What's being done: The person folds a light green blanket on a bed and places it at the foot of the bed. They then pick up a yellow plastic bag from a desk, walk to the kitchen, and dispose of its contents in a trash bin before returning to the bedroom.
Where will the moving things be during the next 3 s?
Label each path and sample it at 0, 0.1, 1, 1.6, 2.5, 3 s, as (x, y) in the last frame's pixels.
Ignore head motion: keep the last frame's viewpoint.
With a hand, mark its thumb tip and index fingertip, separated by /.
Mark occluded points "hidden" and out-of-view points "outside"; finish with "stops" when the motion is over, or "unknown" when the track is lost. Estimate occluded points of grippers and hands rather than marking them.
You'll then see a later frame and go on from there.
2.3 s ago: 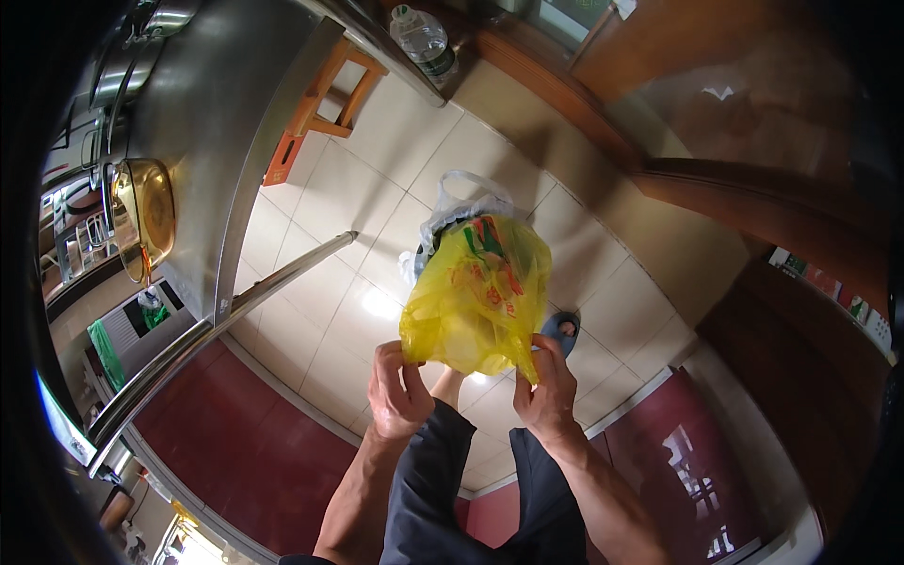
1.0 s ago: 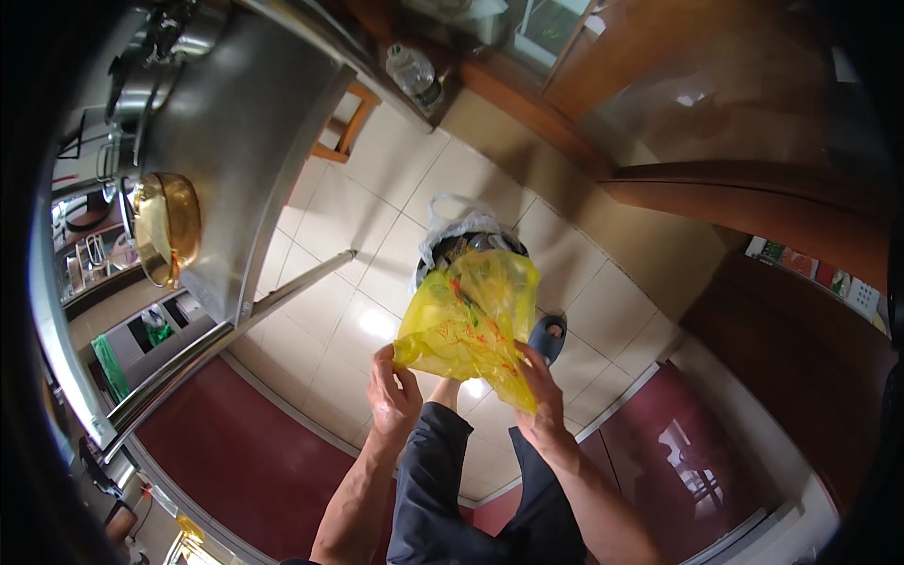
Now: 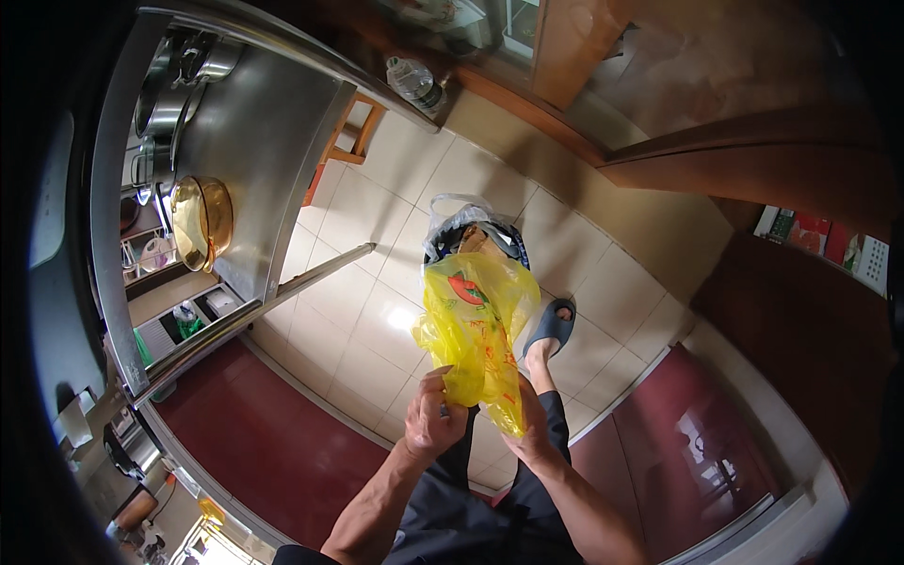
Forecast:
yellow plastic bag: (477, 325) (474, 321) (437, 420) (652, 507) (860, 252) hidden
left hand: (449, 393)/(446, 392) (452, 405)/(450, 404) (386, 420)/(402, 386) (677, 479)/(678, 458) (868, 178)/(871, 187) unknown
right hand: (489, 407)/(499, 379) (497, 407)/(508, 379) (483, 541)/(459, 533) (637, 529)/(645, 508) (819, 428)/(819, 399) unknown

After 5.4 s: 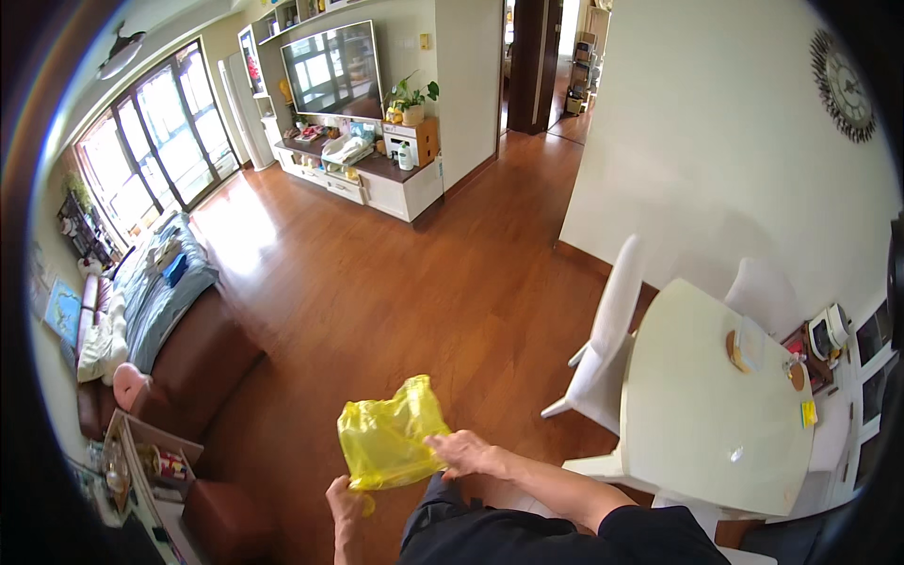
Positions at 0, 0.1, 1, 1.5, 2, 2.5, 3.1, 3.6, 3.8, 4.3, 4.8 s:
yellow plastic bag: (391, 438) (402, 411) (453, 194) (509, 139) (549, 119) (592, 128) (657, 151) (703, 154) (717, 165) (760, 184) (785, 202)
left hand: (357, 493)/(353, 491) (367, 458)/(363, 454) (427, 206)/(428, 196) (491, 141)/(496, 138) (535, 121)/(540, 118) (585, 123)/(592, 123) (652, 143)/(663, 144) (695, 145)/(699, 152) (711, 159)/(714, 164) (759, 177)/(760, 181) (778, 194)/(780, 194)
right hand: (431, 481)/(423, 448) (447, 440)/(444, 414) (472, 197)/(467, 192) (526, 148)/(530, 146) (557, 122)/(559, 124) (592, 135)/(594, 139) (646, 159)/(645, 160) (705, 156)/(706, 161) (723, 168)/(723, 172) (758, 190)/(760, 192) (790, 209)/(791, 213)

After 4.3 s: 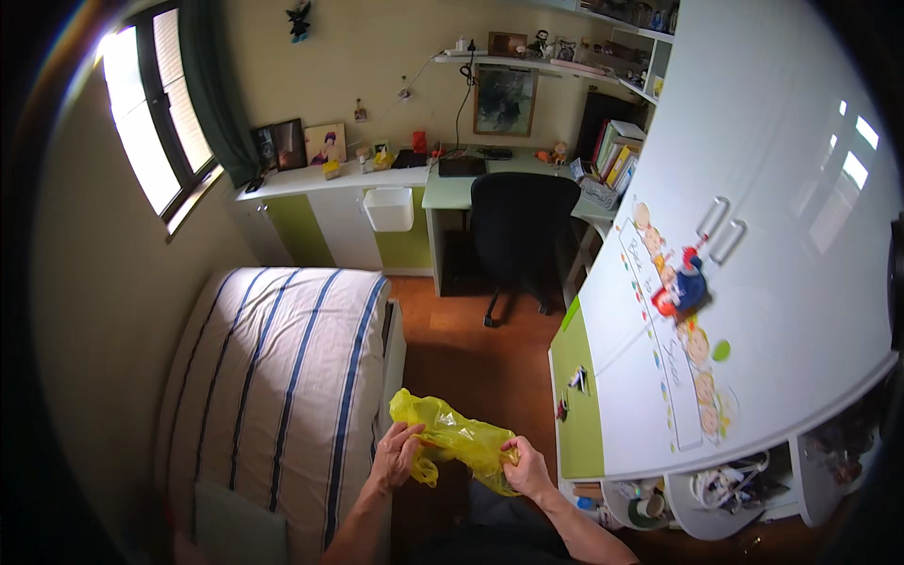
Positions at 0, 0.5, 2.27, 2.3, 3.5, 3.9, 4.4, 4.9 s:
yellow plastic bag: (453, 438) (400, 276) (388, 223) (389, 223) (395, 220) (390, 215) (390, 210) (396, 220)
left hand: (413, 437)/(420, 427) (374, 301)/(370, 289) (355, 234)/(352, 242) (356, 233)/(355, 242) (370, 224)/(370, 234) (367, 210)/(366, 214) (370, 208)/(368, 211) (369, 222)/(367, 227)
right hand: (504, 459)/(506, 446) (433, 266)/(436, 264) (426, 222)/(426, 227) (427, 222)/(428, 228) (429, 209)/(431, 217) (432, 215)/(430, 222) (432, 212)/(427, 217) (432, 224)/(429, 231)

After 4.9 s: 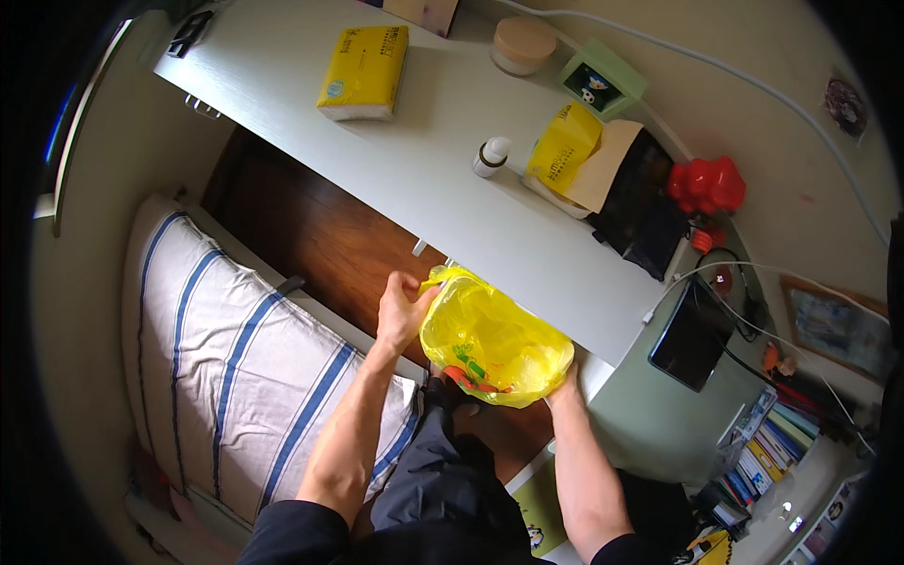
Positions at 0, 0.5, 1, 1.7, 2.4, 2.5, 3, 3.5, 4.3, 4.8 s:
yellow plastic bag: (493, 343) (491, 337) (487, 327) (496, 322) (496, 322) (496, 322) (496, 322) (496, 322) (496, 322) hidden
left hand: (433, 290)/(422, 293) (429, 268)/(427, 265) (531, 353)/(526, 332) (524, 418)/(529, 390) (508, 487)/(490, 482) (507, 477)/(494, 470) (490, 313)/(502, 254) (524, 322)/(522, 312) outside (503, 519)/(506, 509)
right hand: (559, 340)/(545, 331) (555, 328)/(540, 315) (560, 363)/(569, 345) (567, 398)/(581, 382) (529, 560)/(532, 547) (533, 557)/(535, 546) outside/(509, 563) (525, 547)/(517, 545) outside outside

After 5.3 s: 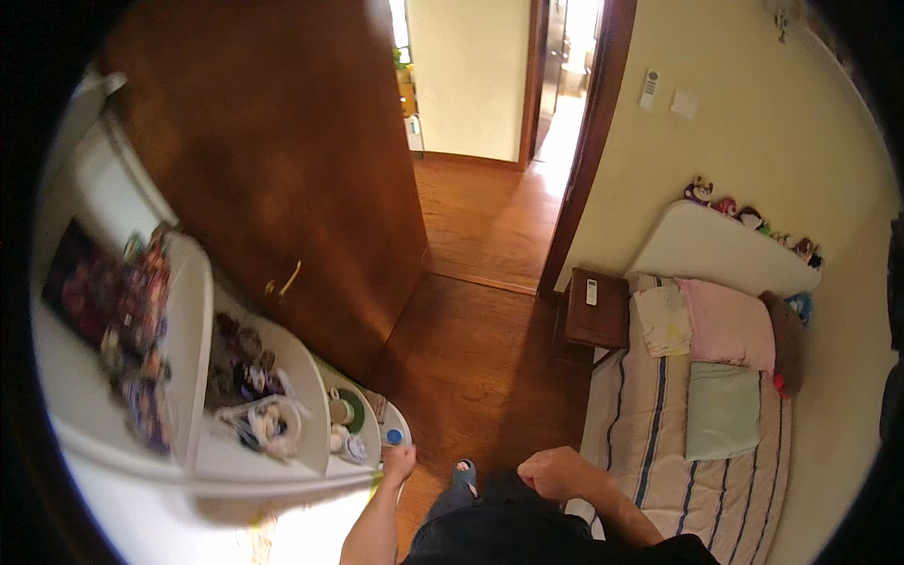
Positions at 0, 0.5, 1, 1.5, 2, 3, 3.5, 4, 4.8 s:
left hand: (412, 449)/(408, 460) (408, 375)/(401, 382) (414, 294)/(413, 301) (439, 136)/(438, 139) (402, 188)/(405, 192) (312, 167)/(313, 169) (302, 178)/(304, 181) (218, 183)/(220, 186) (199, 231)/(203, 230)
right hand: (534, 478)/(536, 481) (544, 259)/(544, 258) (501, 156)/(499, 156) (518, 141)/(519, 142) (429, 101)/(426, 102) (378, 130)/(381, 130) (281, 139)/(282, 141) (256, 146)/(257, 148) (155, 217)/(157, 218)

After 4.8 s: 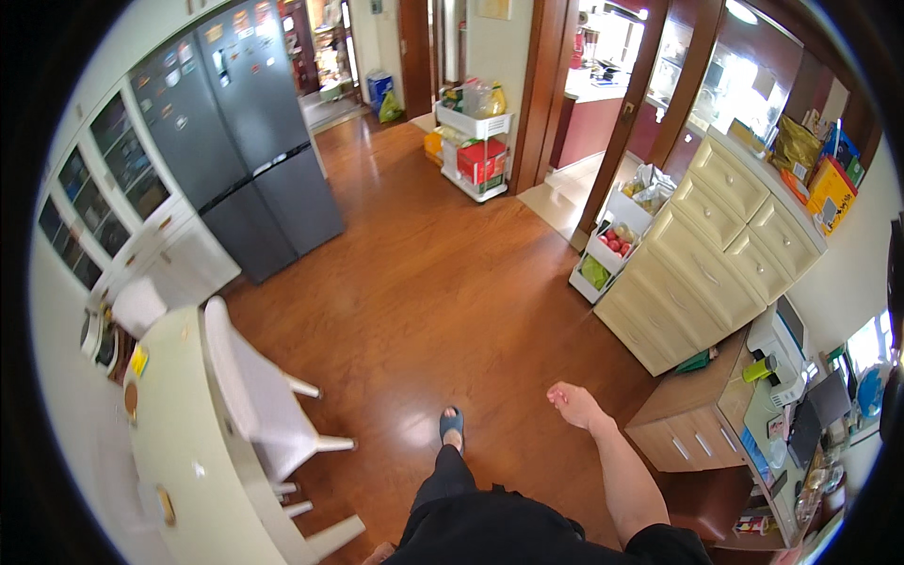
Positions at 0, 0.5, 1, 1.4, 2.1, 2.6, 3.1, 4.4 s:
left hand: (395, 543)/(392, 550) (399, 281)/(393, 291) (424, 267)/(419, 274) (466, 171)/(462, 175) (573, 174)/(571, 178) (510, 173)/(507, 178) (525, 190)/(525, 190) (262, 267)/(253, 268)
right hand: (562, 395)/(560, 399) (589, 448)/(587, 452) (556, 191)/(558, 201) (572, 212)/(571, 222) (535, 219)/(530, 217) (510, 193)/(507, 193) (412, 185)/(409, 185) (361, 204)/(365, 204)

